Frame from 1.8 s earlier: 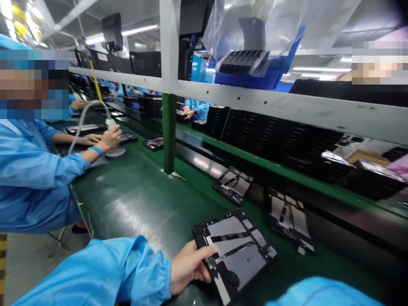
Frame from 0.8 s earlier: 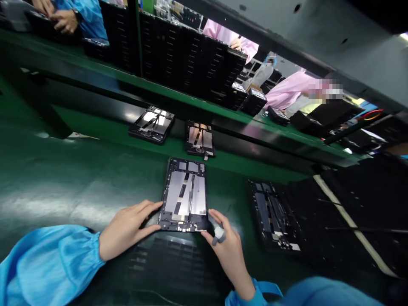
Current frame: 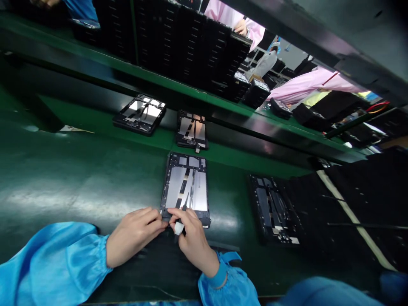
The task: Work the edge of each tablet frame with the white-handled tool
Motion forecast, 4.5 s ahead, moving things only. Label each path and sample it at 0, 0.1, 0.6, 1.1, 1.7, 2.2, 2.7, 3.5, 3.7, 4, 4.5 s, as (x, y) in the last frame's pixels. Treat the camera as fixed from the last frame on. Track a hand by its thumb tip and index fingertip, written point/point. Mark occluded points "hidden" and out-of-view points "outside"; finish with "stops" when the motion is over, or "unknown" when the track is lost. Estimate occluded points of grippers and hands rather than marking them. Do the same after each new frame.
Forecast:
black tweezers with white grip: (178, 228) (178, 228) (179, 227) (197, 235) (199, 232) (204, 231) (198, 235) (172, 236) (173, 237) (197, 205) (188, 199)
left hand: (162, 226)/(166, 227) (158, 228)/(167, 224) (152, 227)/(167, 224) (153, 225)/(169, 223) (150, 226)/(168, 223) (148, 227)/(166, 225) (144, 230)/(158, 226) (142, 272)/(152, 264) (141, 271)/(152, 265) (147, 249)/(159, 244) (154, 230)/(162, 227)
right hand: (180, 226)/(165, 211) (181, 228)/(165, 211) (176, 223)/(168, 209) (182, 227)/(181, 224) (185, 224)/(183, 227) (189, 224)/(185, 225) (183, 230)/(182, 228) (156, 239)/(159, 243) (158, 238)/(161, 245) (180, 208)/(187, 212) (170, 204)/(178, 207)

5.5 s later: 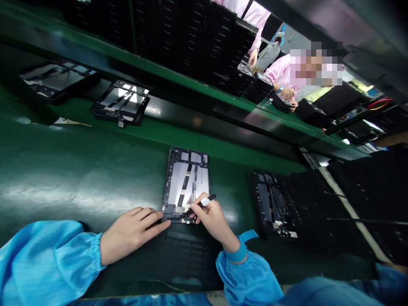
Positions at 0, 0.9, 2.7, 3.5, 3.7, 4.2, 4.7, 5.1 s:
open black tablet frame: (187, 184) (189, 185) (179, 111) stops
open black tablet frame: (121, 101) (121, 101) (79, 86) (173, 183) (187, 188) stops
black tweezers with white grip: (203, 202) (204, 204) (213, 193) (223, 197) (226, 210) (222, 221) (190, 219) (190, 218)
left hand: (152, 223)/(169, 221) (152, 223)/(172, 218) (75, 90)/(74, 96) (156, 202)/(153, 206) (161, 225)/(165, 219) (159, 222)/(165, 201) (171, 215)/(174, 208) (172, 219)/(174, 220)
right hand: (188, 203)/(192, 207) (189, 205)/(193, 209) (204, 186)/(200, 186) (218, 189)/(210, 181) (215, 206)/(218, 190) (208, 223)/(212, 204) (176, 215)/(174, 206) (176, 218)/(175, 206)

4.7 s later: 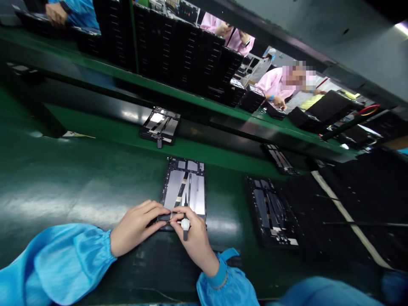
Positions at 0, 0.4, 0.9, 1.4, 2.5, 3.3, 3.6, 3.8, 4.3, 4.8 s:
black tweezers with white grip: (186, 224) (185, 223) (179, 229) (179, 230) (199, 237) (198, 244) (199, 245) (185, 240) (173, 243) (200, 218)
left hand: (166, 220)/(170, 214) (168, 224)/(169, 226) (156, 229)/(163, 230) (144, 233)/(163, 228) (148, 230)/(166, 226) (148, 232)/(163, 229) (137, 265)/(147, 260) (143, 271)/(154, 261) (141, 278)/(153, 271) (144, 267)/(156, 265)
right hand: (172, 220)/(170, 212) (172, 223)/(171, 212) (172, 226)/(166, 214) (173, 226)/(164, 214) (186, 230)/(181, 232) (180, 238)/(177, 237) (180, 242)/(180, 241) (168, 242)/(168, 244) (157, 250)/(160, 252) (181, 220)/(187, 226)

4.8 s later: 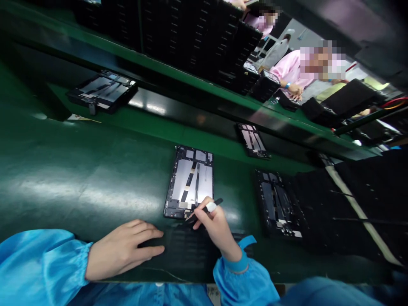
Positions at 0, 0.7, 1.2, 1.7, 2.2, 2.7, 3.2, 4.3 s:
open black tablet frame: (190, 183) (191, 181) (192, 181) (192, 181) (192, 180) (193, 180) (195, 181) (198, 178)
black tweezers with white grip: (209, 207) (192, 190) (191, 190) (192, 191) (202, 191) (206, 202) (207, 200) (226, 195)
left hand: (154, 250)/(165, 248) (161, 218)/(169, 215) (161, 218)/(169, 215) (161, 218)/(169, 215) (159, 217)/(173, 215) (157, 217)/(172, 215) (157, 216)/(173, 214) (163, 217)/(174, 214)
right hand: (191, 208)/(195, 215) (175, 195)/(182, 198) (174, 195)/(181, 198) (175, 195)/(182, 199) (185, 194)/(191, 198) (192, 202)/(195, 206) (192, 200)/(196, 204) (214, 189)/(213, 196)

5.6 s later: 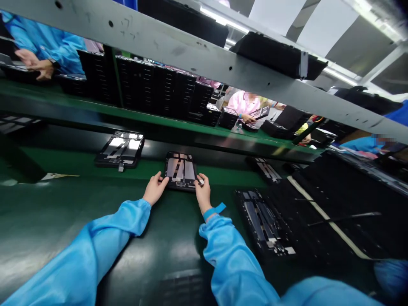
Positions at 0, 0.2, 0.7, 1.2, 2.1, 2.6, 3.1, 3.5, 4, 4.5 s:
open black tablet frame: (180, 171) (177, 195) (173, 226) (173, 226) (172, 224) (171, 223) (169, 221) stops
black tweezers with white grip: (201, 181) (205, 209) (211, 253) (176, 255) (172, 260) (169, 264) (182, 261) (187, 270) (192, 267) (183, 275)
left hand: (168, 179)/(165, 174) (163, 219)/(160, 198) (147, 262)/(152, 229) (157, 255)/(159, 259) (154, 265)/(154, 270) (136, 273)/(155, 265) (135, 272)/(157, 263) (136, 272)/(157, 261) (136, 273)/(157, 263) (136, 278)/(153, 268)
right hand: (195, 178)/(197, 174) (194, 214)/(197, 198) (200, 258)/(199, 235) (165, 254)/(158, 245) (164, 263)/(156, 252) (164, 264)/(153, 251) (169, 256)/(162, 247) (171, 267)/(168, 263) (176, 261)/(174, 263) (169, 273)/(165, 271)

